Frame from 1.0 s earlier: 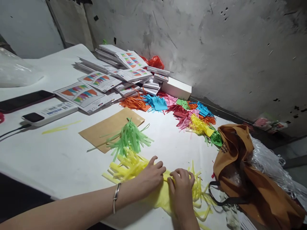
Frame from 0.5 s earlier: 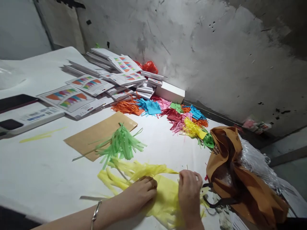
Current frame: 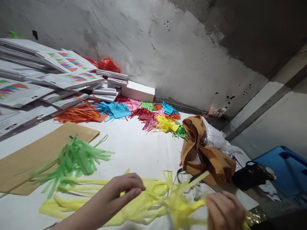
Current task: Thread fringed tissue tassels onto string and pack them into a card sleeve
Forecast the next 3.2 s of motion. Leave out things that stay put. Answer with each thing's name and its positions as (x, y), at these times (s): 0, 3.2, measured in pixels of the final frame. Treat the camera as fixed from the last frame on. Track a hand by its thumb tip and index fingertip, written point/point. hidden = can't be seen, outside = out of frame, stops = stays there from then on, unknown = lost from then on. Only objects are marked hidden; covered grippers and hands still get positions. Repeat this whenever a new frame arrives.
yellow tissue tassel: (185, 204) (128, 218)
left hand: (141, 190)/(144, 197) (123, 214)/(124, 207)
right hand: (212, 207)/(207, 203) (133, 217)/(132, 225)

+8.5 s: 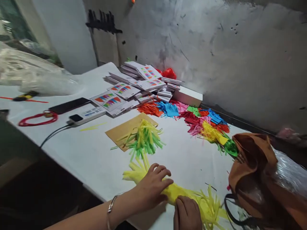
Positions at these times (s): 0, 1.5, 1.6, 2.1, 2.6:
yellow fringed tissue sheet: (175, 192) (170, 194) (171, 194) (169, 192) (168, 192)
left hand: (167, 194)/(172, 183) (162, 187)/(161, 193) (163, 184)/(161, 190) (165, 189)/(162, 195) (164, 187)/(163, 193)
right hand: (180, 206)/(174, 201) (181, 200)/(176, 203) (184, 199)/(179, 202) (176, 198)/(170, 200) (176, 196)/(172, 201)

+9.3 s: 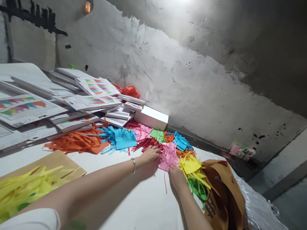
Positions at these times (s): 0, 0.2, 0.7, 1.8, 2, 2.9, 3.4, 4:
pink fringed tissue sheet: hidden hidden hidden hidden hidden (166, 170) (171, 178) (168, 199)
stack of pink fringed tissue: (168, 157) (167, 157) (170, 159) (170, 156) (170, 157) (168, 161) (171, 130) (177, 155)
left hand: (161, 158)/(161, 155) (156, 155)/(157, 156) (164, 167)/(163, 164) (167, 169)/(166, 168) (170, 168)/(170, 165) (174, 156)/(173, 154) (176, 113)/(175, 112) (179, 179)/(179, 170)
right hand: (167, 174)/(168, 170) (169, 172)/(171, 171) (172, 167)/(173, 166) (169, 167)/(168, 167) (171, 167)/(170, 167) (177, 166)/(176, 164) (191, 203)/(180, 192) (185, 216)/(180, 208)

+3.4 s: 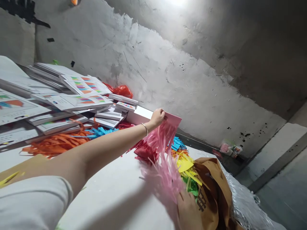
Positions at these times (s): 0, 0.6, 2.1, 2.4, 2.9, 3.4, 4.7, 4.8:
pink fringed tissue sheet: (164, 178) (161, 198) hidden hidden outside outside hidden hidden
stack of pink fringed tissue: (164, 131) (171, 157) stops
left hand: (169, 114)/(168, 113) (172, 178)/(172, 170) unknown
right hand: (183, 201)/(173, 191) (178, 213)/(173, 206) unknown

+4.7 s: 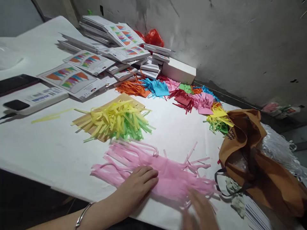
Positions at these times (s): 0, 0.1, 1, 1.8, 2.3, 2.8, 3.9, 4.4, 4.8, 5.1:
left hand: (152, 183)/(160, 183) (152, 183)/(159, 184) (146, 190)/(153, 192) (152, 163)/(153, 167) (154, 173)/(153, 177) (151, 172)/(150, 174) (153, 169)/(150, 173) (150, 163)/(150, 166) (153, 172)/(150, 176) (154, 171)/(151, 175)
right hand: (192, 207)/(189, 193) (172, 202)/(166, 191) (174, 192)/(168, 190) (173, 176)/(169, 170) (165, 178)/(161, 177) (176, 178)/(169, 180) (169, 177)/(162, 181) (177, 173)/(172, 175) (176, 171)/(172, 173) (165, 173)/(160, 176)

